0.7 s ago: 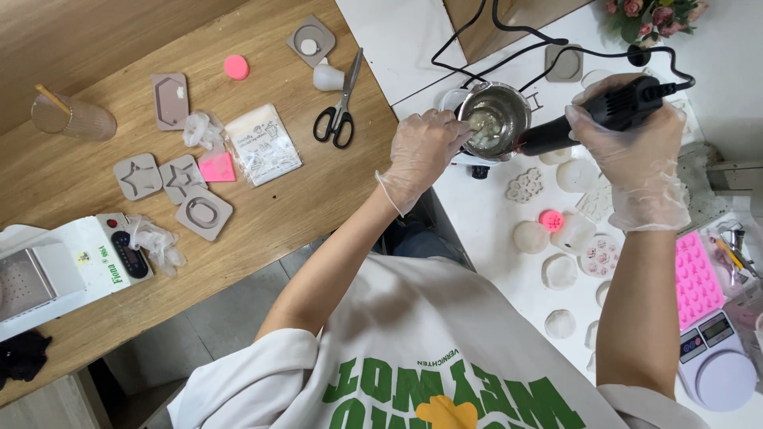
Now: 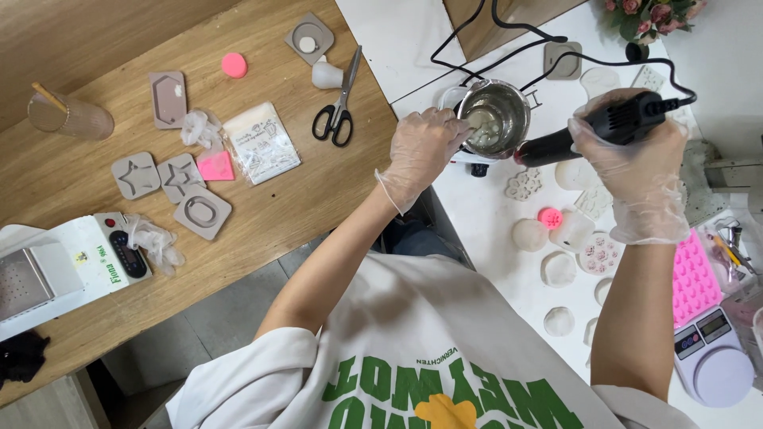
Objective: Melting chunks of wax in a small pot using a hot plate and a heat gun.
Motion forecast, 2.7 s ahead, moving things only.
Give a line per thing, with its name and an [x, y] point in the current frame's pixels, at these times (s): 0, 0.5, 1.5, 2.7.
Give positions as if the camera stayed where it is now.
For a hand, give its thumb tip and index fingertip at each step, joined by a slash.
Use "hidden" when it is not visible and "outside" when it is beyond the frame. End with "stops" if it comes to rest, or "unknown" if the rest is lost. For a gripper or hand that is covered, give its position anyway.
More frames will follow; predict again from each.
black heat gun: [593, 131] [588, 116] [553, 113] [579, 51]
right hand: [580, 124]/[595, 107] [574, 108]/[594, 88] [531, 115]/[547, 94] [550, 49]/[574, 30]

